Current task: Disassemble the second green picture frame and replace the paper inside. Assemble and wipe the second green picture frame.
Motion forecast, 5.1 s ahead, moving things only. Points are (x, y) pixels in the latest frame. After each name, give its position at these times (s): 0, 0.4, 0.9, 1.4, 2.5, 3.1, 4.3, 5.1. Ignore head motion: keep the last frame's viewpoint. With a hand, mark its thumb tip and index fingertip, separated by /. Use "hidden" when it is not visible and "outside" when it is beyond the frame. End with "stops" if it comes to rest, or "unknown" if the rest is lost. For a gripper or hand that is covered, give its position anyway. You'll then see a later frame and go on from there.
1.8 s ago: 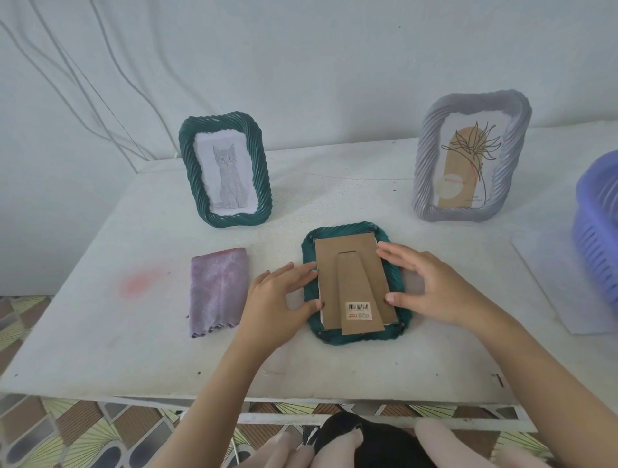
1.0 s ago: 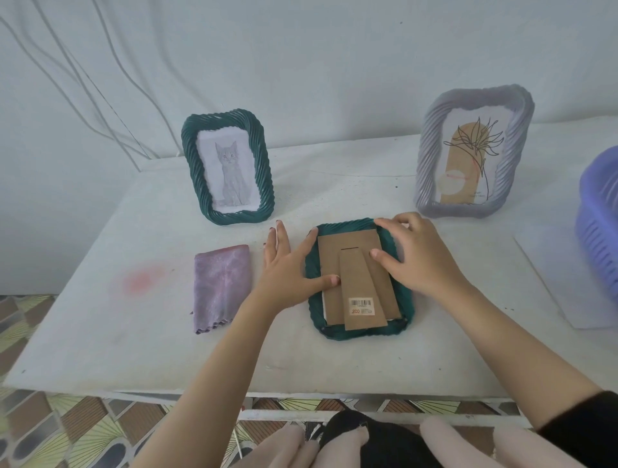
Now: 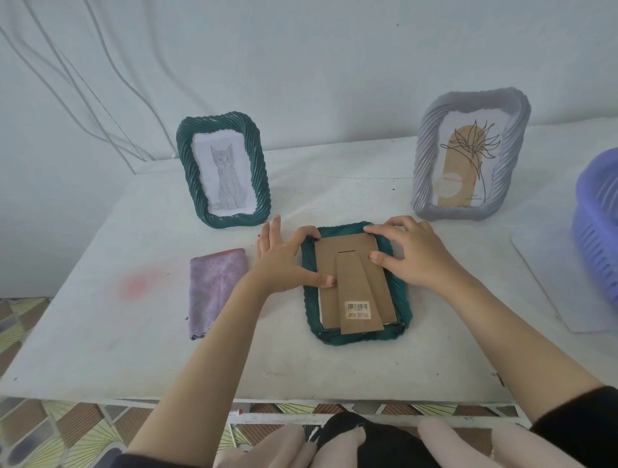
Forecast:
left hand: (336, 280)/(323, 238) (331, 289)/(339, 265) (339, 339)/(343, 283) (341, 327)/(341, 281) (338, 330)/(340, 281) (329, 315)/(337, 283) (306, 281)/(320, 257) (215, 286)/(185, 249)
right hand: (370, 251)/(365, 223) (379, 271)/(370, 235) (396, 333)/(378, 287) (391, 334)/(371, 289) (395, 320)/(378, 292) (395, 319)/(379, 289) (386, 286)/(387, 249) (389, 300)/(378, 256)

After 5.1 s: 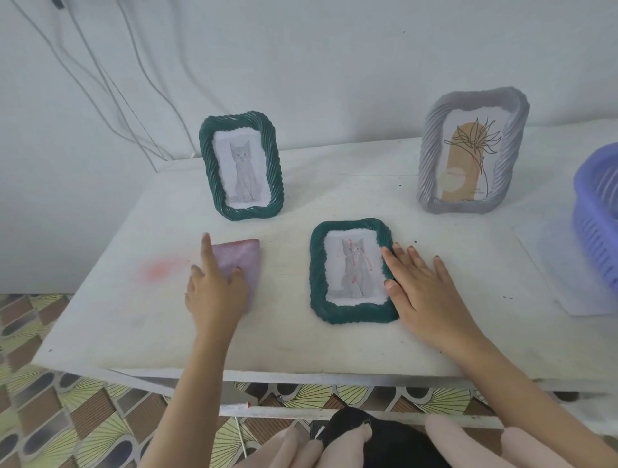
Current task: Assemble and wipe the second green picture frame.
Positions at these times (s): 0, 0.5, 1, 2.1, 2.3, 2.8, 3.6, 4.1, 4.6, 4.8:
folded purple cloth: (237, 270) (269, 271) (353, 268) (364, 274) (357, 239) (366, 272) (369, 298) (356, 261) (237, 265) (235, 266)
left hand: (232, 270)/(206, 235) (256, 258)/(255, 238) (320, 270)/(320, 243) (339, 317)/(320, 256) (339, 316)/(319, 255) (338, 317)/(319, 257) (337, 315)/(322, 256) (342, 258)/(353, 251) (225, 266)/(245, 250) (218, 279)/(241, 253)
right hand: (394, 281)/(384, 243) (383, 272)/(375, 238) (372, 264)/(360, 225) (366, 283)/(349, 263) (357, 247)/(345, 227) (369, 272)/(352, 259) (370, 296)/(356, 286) (370, 247)/(362, 235) (387, 269)/(398, 244) (386, 269)/(396, 247)

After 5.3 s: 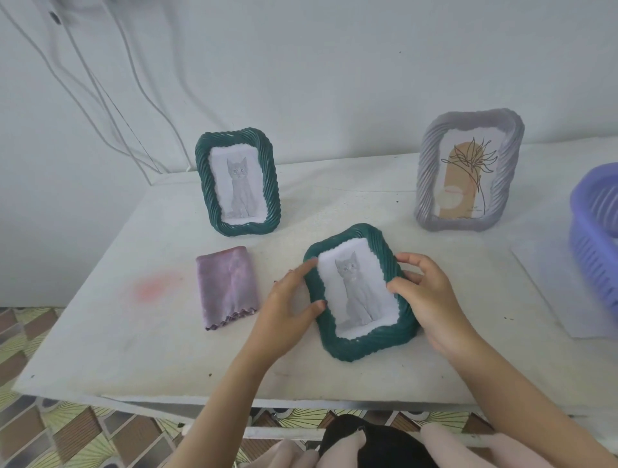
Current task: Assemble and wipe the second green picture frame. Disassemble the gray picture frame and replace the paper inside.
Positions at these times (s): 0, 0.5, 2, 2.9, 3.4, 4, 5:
green picture frame: (360, 292) (353, 281) (342, 172) stops
gray picture frame: (468, 170) (468, 170) (468, 170) (468, 170) (465, 174) (454, 218) (364, 274)
paper with tan abstract flower print: (465, 175) (465, 175) (465, 175) (465, 175) (461, 178) (449, 221) hidden
left hand: (323, 300)/(320, 256) (309, 285)/(307, 234) (305, 189)/(303, 134) (349, 194)/(356, 149) (405, 225)/(412, 182) (395, 253)/(396, 207) (313, 235)/(331, 207)
right hand: (389, 284)/(390, 256) (396, 260)/(388, 242) (385, 129)/(372, 115) (431, 192)/(444, 158) (496, 203)/(518, 161) (510, 221)/(558, 177) (411, 259)/(422, 223)

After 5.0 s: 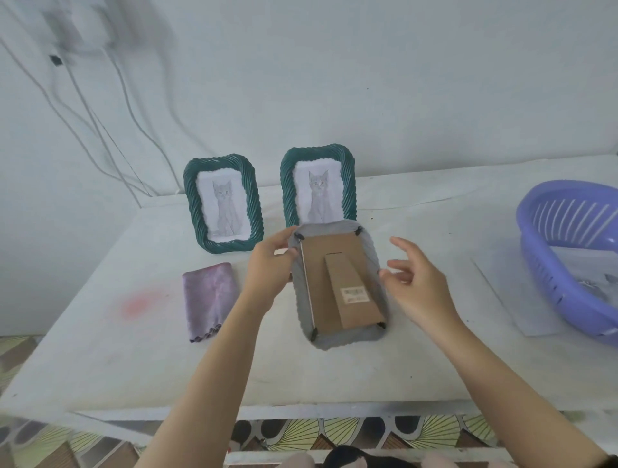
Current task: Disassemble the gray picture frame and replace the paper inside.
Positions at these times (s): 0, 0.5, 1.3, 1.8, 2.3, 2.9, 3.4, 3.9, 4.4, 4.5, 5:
gray picture frame: (339, 284) (340, 305) stops
brown cardboard frame backing: (341, 283) (338, 304) (339, 308) (339, 309) (340, 310) (339, 306) (337, 307) (337, 306) (334, 300) stops
left hand: (291, 249)/(307, 223) (288, 274)/(290, 254) (333, 332)/(307, 264) (333, 334)/(311, 259) (335, 331)/(314, 253) (319, 359)/(314, 334) (318, 358)/(316, 353) (338, 344)/(307, 291) (342, 351)/(313, 280) stops
right hand: (379, 268)/(388, 236) (377, 295)/(378, 264) (344, 327)/(362, 254) (348, 326)/(359, 257) (344, 325)/(355, 253) (375, 366)/(370, 327) (370, 360)/(371, 362) (356, 319)/(363, 286) (365, 309)/(359, 285) (363, 309)/(357, 284) (360, 303)/(360, 275)

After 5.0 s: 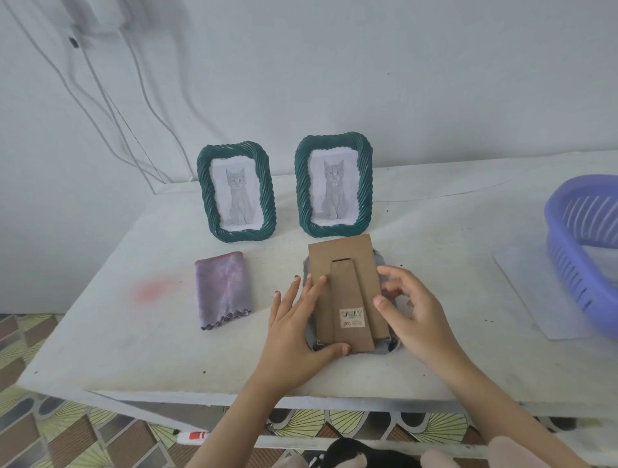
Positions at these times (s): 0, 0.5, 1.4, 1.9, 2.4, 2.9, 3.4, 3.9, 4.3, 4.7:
brown cardboard frame backing: (348, 292) (417, 267) (443, 281) stops
paper with tan abstract flower print: hidden (350, 295) (350, 295) (355, 286) (420, 267) (481, 273) (546, 284) (546, 303) (539, 308) (539, 308)
purple plastic basket: (588, 248) (588, 248) (588, 248) (588, 248) (588, 248) outside outside outside outside outside
left hand: (353, 344)/(326, 273) (352, 343)/(325, 274) (342, 331)/(326, 275) (342, 325)/(330, 277) (385, 287)/(392, 263) (456, 292)/(457, 268) (542, 305)/(531, 275) (547, 312)/(535, 280) (607, 272)/(605, 223) outside/(610, 252)
right hand: (373, 298)/(374, 270) (442, 271)/(440, 248) (377, 297)/(370, 271) (386, 294)/(373, 285) (463, 289)/(455, 272) outside/(617, 307) outside outside/(610, 294) outside outside

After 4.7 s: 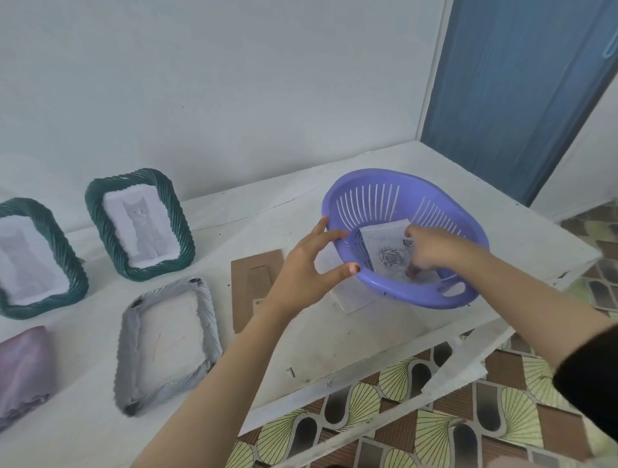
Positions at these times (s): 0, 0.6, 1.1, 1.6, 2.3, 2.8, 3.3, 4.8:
paper with rose sketch: (394, 253) (394, 253) (397, 227) (295, 242) (179, 318) (175, 335) (178, 339) (180, 340)
purple plastic basket: (406, 238) (406, 240) (404, 239) (416, 231) stops
left hand: (360, 266)/(350, 232) (361, 265)/(354, 232) (357, 262)/(347, 223) (251, 251)/(258, 239) (140, 317)/(147, 295) (136, 323)/(134, 309) (152, 347)/(146, 307) (133, 327)/(129, 297)
right hand: (409, 275)/(408, 238) (405, 267)/(418, 232) (418, 217)/(398, 215) (317, 238)/(328, 221) (186, 310)/(188, 297) (189, 319)/(184, 310) (190, 324)/(185, 305) (186, 327)/(184, 298)

